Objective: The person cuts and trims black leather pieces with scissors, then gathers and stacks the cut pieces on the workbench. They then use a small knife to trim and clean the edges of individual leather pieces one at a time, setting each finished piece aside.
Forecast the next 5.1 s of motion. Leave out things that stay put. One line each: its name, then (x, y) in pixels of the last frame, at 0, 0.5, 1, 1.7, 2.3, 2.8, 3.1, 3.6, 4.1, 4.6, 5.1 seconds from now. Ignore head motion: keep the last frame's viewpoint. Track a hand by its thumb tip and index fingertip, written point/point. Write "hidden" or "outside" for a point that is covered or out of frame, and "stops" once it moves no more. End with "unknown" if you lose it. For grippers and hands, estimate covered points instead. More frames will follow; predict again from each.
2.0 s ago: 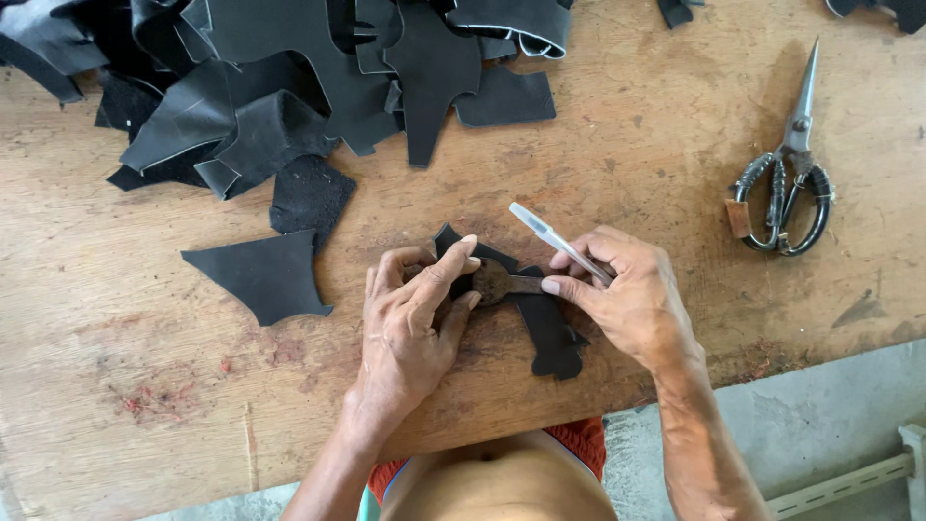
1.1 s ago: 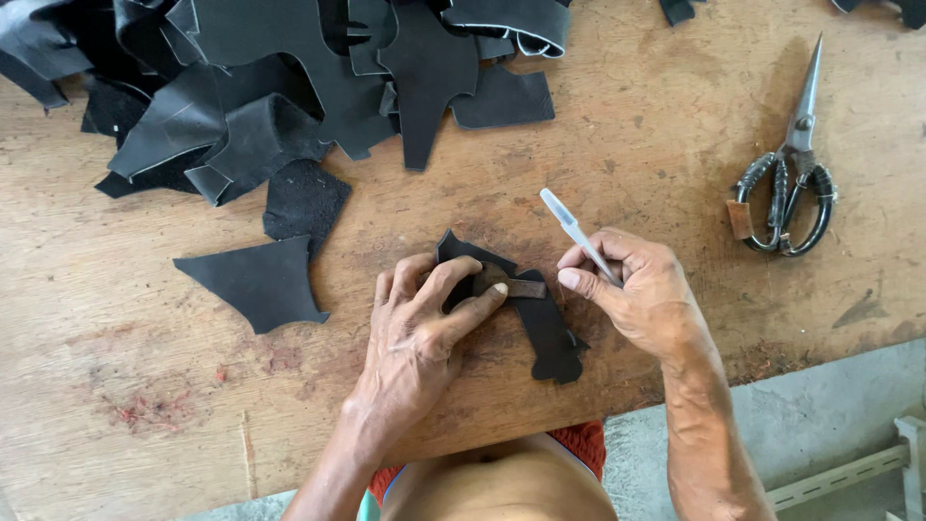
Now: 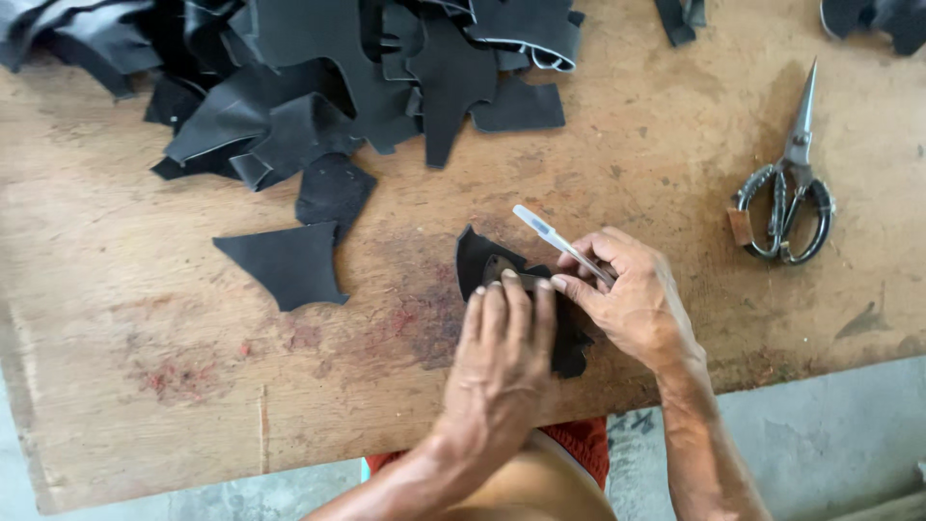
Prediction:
white pen: (561, 245) (642, 256) (605, 264) (627, 275) (610, 288) (610, 282) (608, 274) (612, 254) (615, 269) (615, 268) (626, 283)
small brown leaf-shaped template: (506, 274) (515, 271) (525, 273) (540, 272) (550, 276) (546, 278) (548, 280) (537, 281) (525, 280) (524, 280) (518, 279)
long curved black leather piece: (541, 289) (492, 255) (505, 256) (520, 259) (532, 260) (532, 264) (532, 262) (516, 265) (504, 267) stops
left hand: (513, 346)/(525, 286) (565, 350)/(547, 289) (596, 357)/(582, 294) (602, 361)/(587, 300) (619, 387)/(618, 328) (625, 386)/(626, 324) (624, 385)/(623, 319) (584, 367)/(568, 314) (561, 373)/(554, 310) (556, 373)/(553, 310) (551, 371)/(549, 307)
right hand: (559, 278)/(569, 268) (570, 268)/(566, 254) (540, 264)/(537, 253) (552, 281)/(549, 271) (549, 303)/(545, 296) (546, 291)/(542, 277) (547, 283)/(542, 271) (542, 263)/(544, 254) (545, 270)/(548, 262) (548, 273)/(545, 261) (559, 284)/(557, 271)

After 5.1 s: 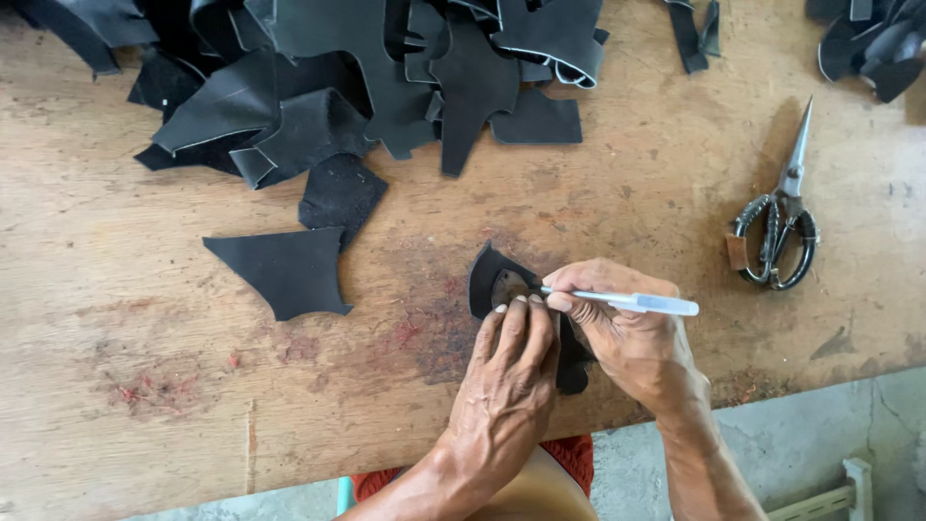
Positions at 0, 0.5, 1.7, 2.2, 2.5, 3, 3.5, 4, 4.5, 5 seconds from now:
white pen: (622, 300) (639, 310) (645, 319) (619, 317) (606, 322) (597, 323) (617, 314) (519, 262) (618, 288) (692, 289)
small brown leaf-shaped template: (511, 288) (507, 286) hidden hidden hidden hidden hidden (508, 277) (591, 282) (663, 275)
long curved black leather piece: (491, 275) (558, 324) (552, 336) (554, 343) (556, 359) (552, 366) (554, 343) (545, 326) (567, 341) (682, 216)
left hand: (540, 382)/(542, 318) (521, 369)/(537, 297) (501, 296)/(537, 299) (504, 297)/(536, 297) (514, 298)/(532, 303) (519, 304)/(533, 302) (504, 296)/(538, 290) (467, 299)/(484, 283) (515, 287)/(507, 264) (623, 240)/(681, 202)
right hand: (556, 297)/(555, 284) (570, 307)/(568, 293) (572, 319)/(569, 307) (549, 321)/(549, 303) (539, 326)/(538, 310) (532, 325)/(533, 312) (552, 313)/(552, 299) (527, 288)/(541, 270) (601, 300)/(608, 302) (663, 297)/(667, 308)

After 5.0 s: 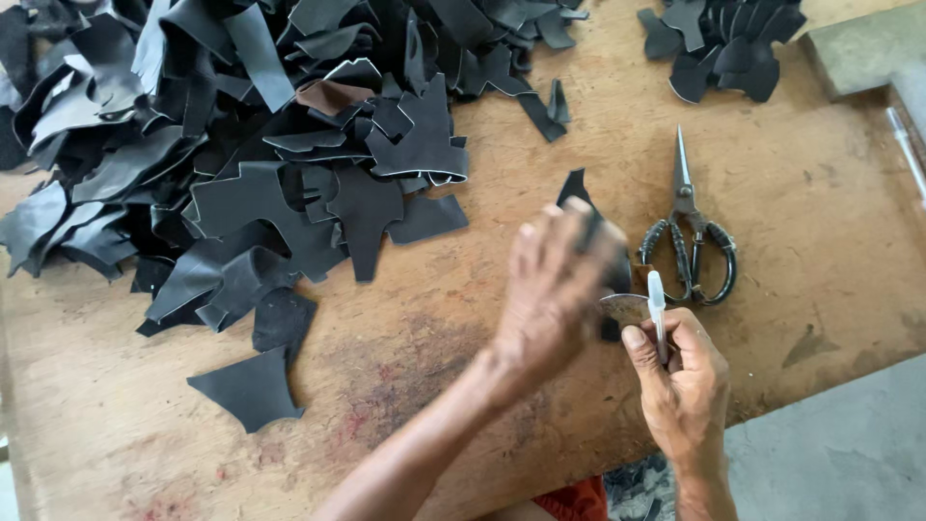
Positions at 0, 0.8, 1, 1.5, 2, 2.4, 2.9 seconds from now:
white pen: (658, 316) (589, 310) (564, 293) (596, 281) (601, 286) (604, 285) (599, 275)
small brown leaf-shaped template: (627, 308) (560, 306) (541, 292) (561, 280) (571, 280) (575, 277) (574, 271)
long curved black leather piece: (605, 253) (649, 233) stops
three-pronged black leather piece: (365, 210) (365, 210) (365, 210) (383, 247) (385, 254) (393, 264) (463, 356)
black leather strip with rectangular end: (428, 217) (428, 217) (428, 217) (455, 319) (342, 257) stops
left hand: (580, 284)/(615, 237) (411, 232)/(357, 200) (399, 228)/(355, 192) (397, 268)/(387, 241) (419, 285)/(403, 241) (421, 276)/(431, 261) (477, 372)/(455, 356)
right hand: (630, 330)/(643, 340) (573, 323)/(586, 323) (553, 310)/(568, 308) (566, 297)/(582, 297) (575, 295)/(591, 306) (578, 294)/(594, 302) (581, 288)/(592, 297)

